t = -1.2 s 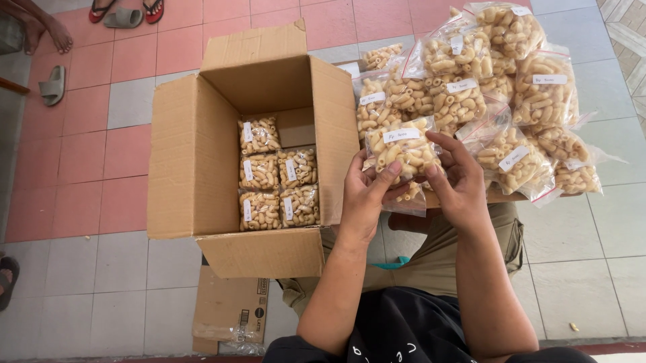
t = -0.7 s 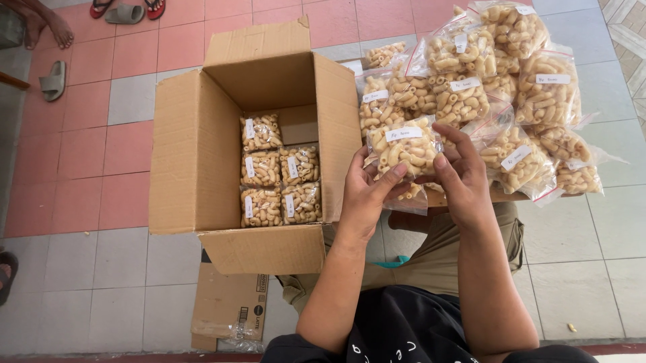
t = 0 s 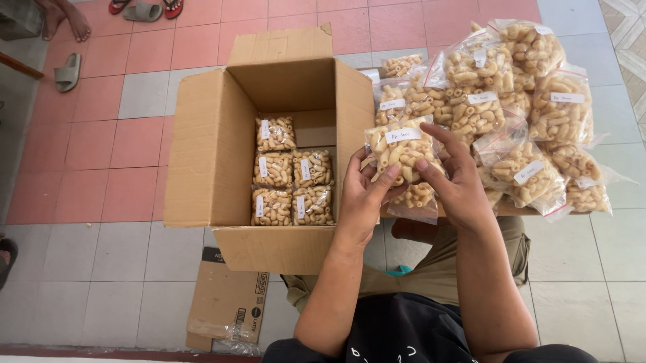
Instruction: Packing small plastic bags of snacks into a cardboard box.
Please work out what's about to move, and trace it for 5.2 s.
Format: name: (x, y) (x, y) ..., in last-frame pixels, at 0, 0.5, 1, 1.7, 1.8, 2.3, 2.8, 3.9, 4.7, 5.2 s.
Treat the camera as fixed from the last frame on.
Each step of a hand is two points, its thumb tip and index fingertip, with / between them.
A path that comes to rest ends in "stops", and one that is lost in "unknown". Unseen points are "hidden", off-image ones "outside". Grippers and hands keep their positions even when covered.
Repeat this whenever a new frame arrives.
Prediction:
small labeled plastic bag of tube snacks: (404, 151) (310, 132) (293, 131) (317, 137) (313, 138) (309, 135) (308, 137) (314, 124) stops
small labeled plastic bag of tube snacks: (477, 114) (477, 114) (477, 114) (477, 114) (477, 114) (477, 114) (477, 114) (477, 114) (456, 115) (448, 143)
left hand: (395, 168)/(377, 146) (295, 158)/(287, 144) (247, 150)/(241, 147) (248, 144)/(241, 143) (247, 143)/(241, 142) (239, 169)/(244, 150) (240, 173)/(243, 152) (387, 154)/(375, 134) (441, 173)/(442, 158) (434, 160)/(429, 147)
right hand: (422, 160)/(425, 124) (316, 120)/(316, 87) (280, 114)/(280, 102) (319, 125)/(294, 117) (314, 128)/(290, 116) (304, 122)/(297, 116) (304, 123)/(299, 123) (435, 146)/(443, 124) (442, 135)/(475, 94) (443, 174)/(474, 120)

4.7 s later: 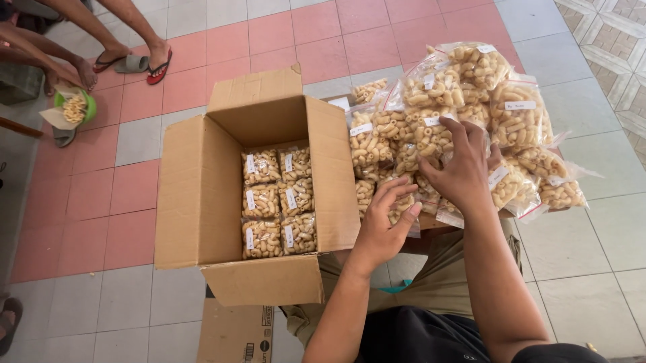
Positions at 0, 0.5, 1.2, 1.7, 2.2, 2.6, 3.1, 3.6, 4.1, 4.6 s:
small labeled plastic bag of tube snacks: (434, 134) (430, 162) (420, 193) (415, 206) (418, 205) (411, 200) (411, 202) (408, 195) (406, 195) (409, 200)
left hand: (418, 203)/(418, 186) (411, 190)/(408, 174) (418, 209)/(407, 182) (395, 193)/(394, 199) (407, 201)/(406, 198) (411, 206)/(406, 198) (406, 202)/(407, 202) (398, 198)/(398, 196) (416, 207)/(404, 194) (409, 205)/(404, 201)
right hand: (418, 161)/(443, 119) (423, 201)/(443, 147) (437, 178)/(429, 184) (405, 206)/(408, 201) (415, 193)/(419, 190) (422, 187)/(420, 195) (406, 201)/(413, 205) (411, 193)/(413, 196) (426, 186)/(425, 203) (411, 195)/(415, 204)

